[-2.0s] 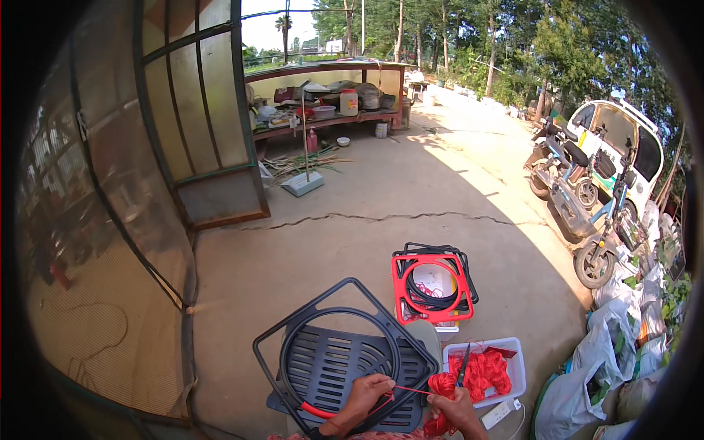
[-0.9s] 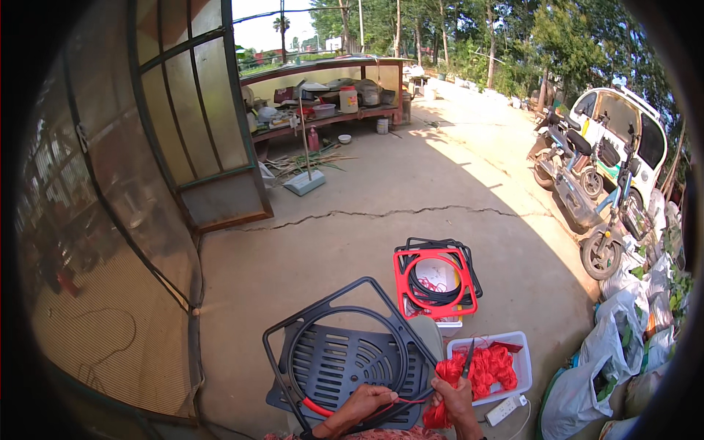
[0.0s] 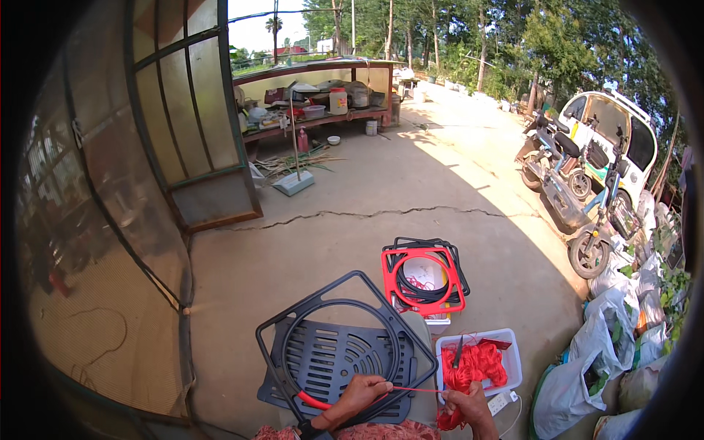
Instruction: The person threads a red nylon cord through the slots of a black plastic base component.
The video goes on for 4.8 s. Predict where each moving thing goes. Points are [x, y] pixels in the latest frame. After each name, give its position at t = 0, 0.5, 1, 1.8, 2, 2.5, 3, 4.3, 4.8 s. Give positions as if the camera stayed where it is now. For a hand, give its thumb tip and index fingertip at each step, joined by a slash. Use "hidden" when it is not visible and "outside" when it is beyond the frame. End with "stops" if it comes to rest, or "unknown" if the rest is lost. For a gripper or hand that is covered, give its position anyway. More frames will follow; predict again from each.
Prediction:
red nylon cord bundle: [453, 400] [456, 401] [402, 364] [395, 365] [401, 369] [387, 364] [354, 347] [398, 383] [399, 387]
black plastic square frame with ring: [342, 353] [341, 354] [325, 353] [329, 355] [338, 353] [338, 354] [344, 355] [323, 350] [328, 351]
left hand: [391, 385]/[388, 389] [393, 385]/[386, 393] [384, 378]/[375, 385] [388, 380]/[379, 384] [393, 383]/[384, 386] [395, 386]/[383, 390] [395, 389]/[386, 391] [376, 364]/[376, 373] [378, 367]/[379, 373]
right hand: [446, 395]/[449, 400] [449, 384]/[451, 384] [400, 369]/[410, 345] [403, 374]/[404, 354] [408, 377]/[411, 362] [384, 368]/[392, 354] [358, 345]/[357, 339] [392, 390]/[392, 381] [390, 390]/[393, 381]

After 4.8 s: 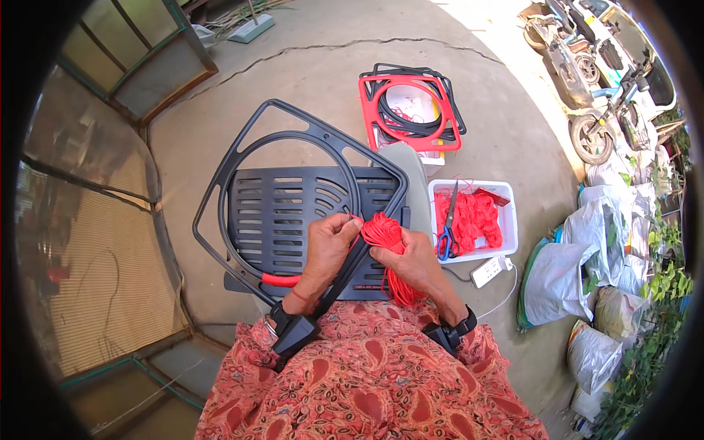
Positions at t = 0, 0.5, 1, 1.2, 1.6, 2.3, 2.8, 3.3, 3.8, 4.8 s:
red nylon cord bundle: [388, 247] [454, 254] [457, 245] [422, 211] [387, 206] [378, 210] [358, 202] [340, 198] [529, 235] [397, 65]
black plastic square frame with ring: [293, 205] [300, 201] [300, 199] [300, 200] [295, 212] [289, 207] [297, 203] [300, 203] [299, 203] [335, 172]
left hand: [359, 220]/[361, 227] [365, 224]/[364, 218] [362, 217]/[363, 225] [366, 222]/[366, 226] [369, 236]/[364, 246] [367, 232]/[356, 240] [373, 234]/[362, 239] [372, 235]/[364, 237] [367, 233]/[355, 246] [363, 222]/[359, 231]
right hand: [376, 253]/[380, 239] [443, 257]/[444, 256] [444, 234]/[451, 227] [416, 214]/[428, 195] [386, 215]/[398, 205] [389, 228]/[391, 202] [372, 213]/[372, 188] [344, 209]/[345, 186] [554, 198]/[535, 200] [491, 112]/[456, 93]

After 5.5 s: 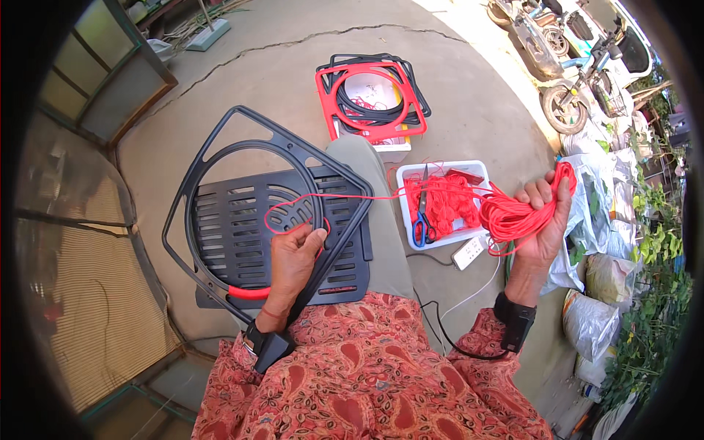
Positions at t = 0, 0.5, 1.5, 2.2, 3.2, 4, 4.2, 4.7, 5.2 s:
red nylon cord bundle: [523, 212] [470, 252] [428, 270] [537, 174] [334, 139] [537, 133] [559, 177] [474, 257] [426, 253]
black plastic square frame with ring: [257, 216] [257, 219] [264, 214] [271, 216] [275, 208] [299, 195] [300, 192] [300, 191] [295, 182]
left hand: [322, 231]/[317, 247] [323, 233]/[315, 249] [335, 232]/[334, 236] [348, 232]/[340, 241] [359, 233]/[347, 241] [366, 245]/[360, 244] [369, 241]/[363, 241] [374, 239]/[367, 239] [372, 224]/[365, 222]
right hand: [567, 182]/[553, 174] [459, 243]/[464, 239] [412, 269]/[416, 273] [571, 154]/[558, 144] [357, 98]/[348, 108] [567, 95]/[554, 97] [577, 134]/[571, 132] [473, 220]/[467, 210] [426, 212]/[433, 232]

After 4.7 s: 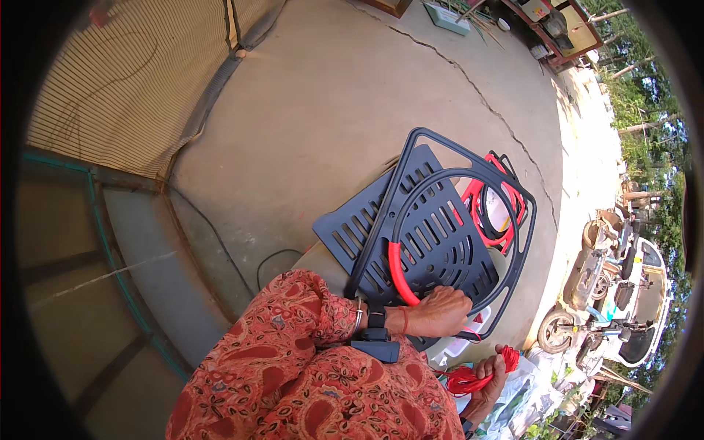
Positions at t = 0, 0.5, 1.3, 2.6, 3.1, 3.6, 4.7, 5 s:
red nylon cord bundle: [479, 374] [469, 351] [465, 347] [454, 358] [457, 358] [499, 298] [464, 288] [461, 276]
black plastic square frame with ring: [449, 240] [455, 232] [450, 230] [437, 233] [442, 236] [437, 227] [424, 223] [419, 227]
left hand: [460, 320]/[453, 314] [473, 313]/[470, 308] [476, 307]/[466, 305] [455, 302]/[451, 304] [454, 300]/[436, 297] [456, 288]/[441, 290] [452, 298]/[441, 296] [448, 298]/[438, 295]
right hand: [500, 357]/[499, 348] [494, 333]/[486, 346] [489, 325]/[480, 335] [482, 339]/[475, 330] [455, 367]/[452, 345] [496, 305]/[507, 297] [473, 289]/[473, 267] [461, 280]/[474, 267]

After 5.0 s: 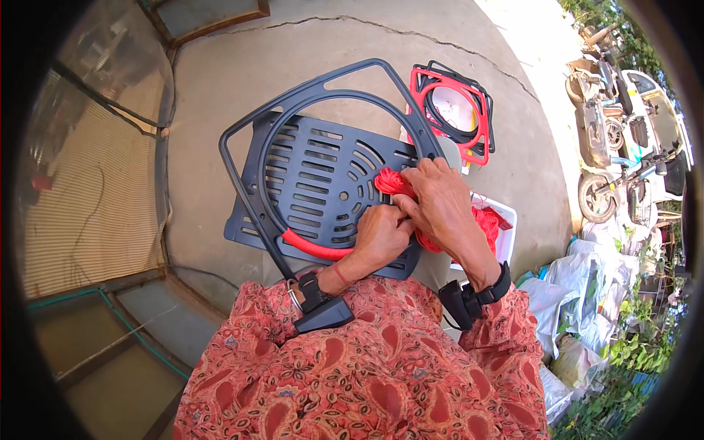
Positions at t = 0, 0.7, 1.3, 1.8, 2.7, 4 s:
red nylon cord bundle: [403, 192] [540, 235] [532, 343] [502, 289] [412, 203] [536, 334]
left hand: [413, 221]/[403, 225] [407, 214]/[393, 222] [406, 207]/[400, 197] [408, 208]/[408, 209] [411, 217]/[406, 218] [407, 215]/[401, 212]
right hand: [405, 196]/[412, 176] [584, 187]/[570, 190] [531, 330]/[534, 330] [510, 283]/[508, 266] [423, 191]/[414, 157] [555, 313]/[552, 319]

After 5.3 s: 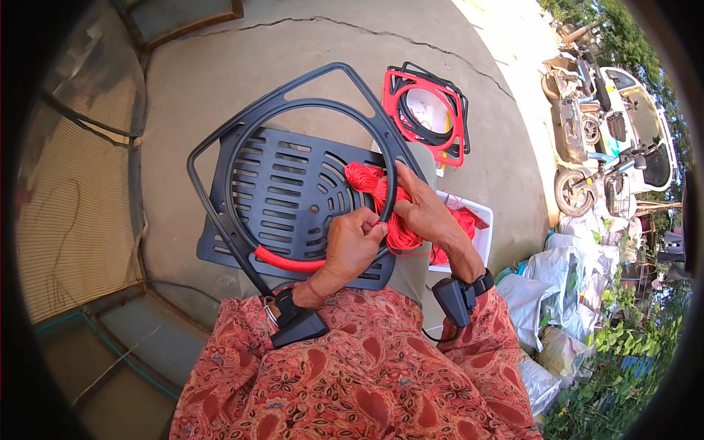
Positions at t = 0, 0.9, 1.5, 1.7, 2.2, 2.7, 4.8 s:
red nylon cord bundle: [385, 200] [512, 281] [501, 311] [466, 259] [393, 201] [382, 204] [384, 184]
left hand: [385, 226]/[377, 226] [377, 227]/[371, 225] [381, 228]/[376, 219] [378, 227]/[372, 221] [369, 212]/[367, 223] [378, 223]/[376, 224] [380, 221]/[379, 223]
right hand: [399, 199]/[394, 158] [528, 251]/[524, 253] [508, 292]/[506, 289] [475, 258]/[473, 237] [401, 202]/[397, 174] [398, 209]/[391, 178] [400, 203]/[400, 180]

